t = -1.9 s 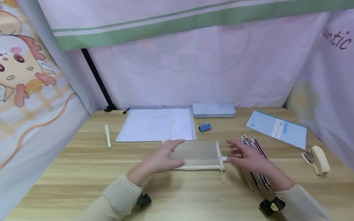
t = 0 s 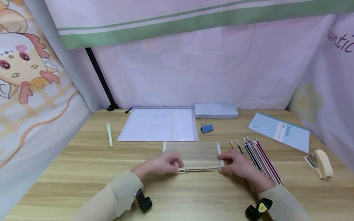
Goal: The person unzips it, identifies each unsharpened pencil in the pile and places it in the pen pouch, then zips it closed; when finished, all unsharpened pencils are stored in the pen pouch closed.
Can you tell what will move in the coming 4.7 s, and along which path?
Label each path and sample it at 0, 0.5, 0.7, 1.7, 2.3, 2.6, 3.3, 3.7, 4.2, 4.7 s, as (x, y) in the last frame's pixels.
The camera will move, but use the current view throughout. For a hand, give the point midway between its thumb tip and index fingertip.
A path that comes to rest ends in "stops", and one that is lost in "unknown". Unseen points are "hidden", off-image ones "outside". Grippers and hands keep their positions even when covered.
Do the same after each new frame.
translucent mesh zipper pen pouch: (192, 156) (192, 155) (191, 156) (192, 156) (191, 160) (188, 163) (186, 164) (185, 164) (188, 162) (189, 162)
yellow unsharpened pencil: hidden hidden hidden hidden hidden hidden (264, 168) (262, 169) (252, 156) (209, 149)
left hand: (177, 169) (151, 169) (149, 170) (193, 162) (191, 164) (187, 164) (182, 164) (181, 162) (184, 161) (185, 161)
right hand: (215, 163) (215, 163) (215, 163) (215, 163) (218, 158) (241, 149) (261, 159) (257, 159) (248, 148) (209, 144)

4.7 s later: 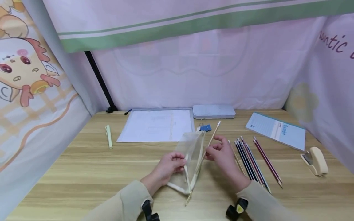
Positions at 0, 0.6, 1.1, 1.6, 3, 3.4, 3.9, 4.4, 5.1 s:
yellow unsharpened pencil: (207, 149) (196, 153) hidden hidden hidden hidden hidden hidden hidden
pink unsharpened pencil: (251, 165) (251, 165) (251, 165) (251, 165) (229, 144) (203, 151) (201, 155) (197, 157) (192, 155)
left hand: (184, 160) (189, 152) (186, 151) (186, 150) (190, 151) (194, 151) (195, 151) (195, 150) (189, 149)
right hand: (207, 143) (191, 153) (218, 149) (249, 156) (226, 142) (199, 150) (195, 157) (202, 154) (247, 159)

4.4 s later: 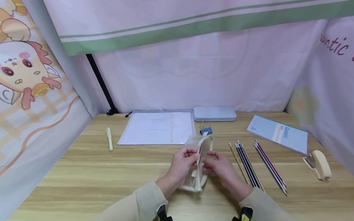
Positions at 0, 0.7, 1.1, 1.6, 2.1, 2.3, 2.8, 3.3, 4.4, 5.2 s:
yellow unsharpened pencil: (255, 171) (255, 171) (256, 172) (243, 156) (211, 156) (206, 158) (204, 159) hidden hidden hidden
left hand: (196, 153) (191, 152) (190, 152) (192, 153) (196, 154) (197, 153) (199, 154) (200, 154) (186, 150) (187, 150)
right hand: (203, 157) (249, 162) (248, 164) (240, 149) (211, 150) (204, 154) (200, 158) (199, 159) (242, 160) (242, 162)

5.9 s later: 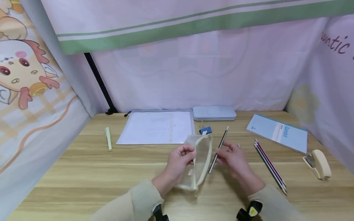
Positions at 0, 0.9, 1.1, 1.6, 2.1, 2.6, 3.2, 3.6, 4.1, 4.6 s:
dark striped unsharpened pencil: (219, 150) (202, 156) hidden hidden hidden hidden hidden hidden hidden hidden
yellow unsharpened pencil: (239, 169) (239, 169) (239, 169) (239, 169) (239, 169) (239, 169) (231, 161) (217, 151) (202, 158) hidden
right hand: (217, 146) (202, 155) (216, 150) (231, 159) (231, 164) (231, 159) (228, 151) (217, 146) (199, 157) (208, 153)

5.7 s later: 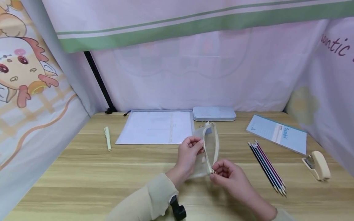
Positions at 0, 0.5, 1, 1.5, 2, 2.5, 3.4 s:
translucent mesh zipper pen pouch: (203, 151) (203, 149) (206, 151) (217, 155) (217, 156) (215, 158) (208, 157)
left hand: (200, 141) (204, 170) (207, 178) (208, 180) (201, 178) (187, 173) (171, 163)
right hand: (208, 172) (208, 169) (206, 168) (215, 174) (220, 170) (227, 166) (244, 163)

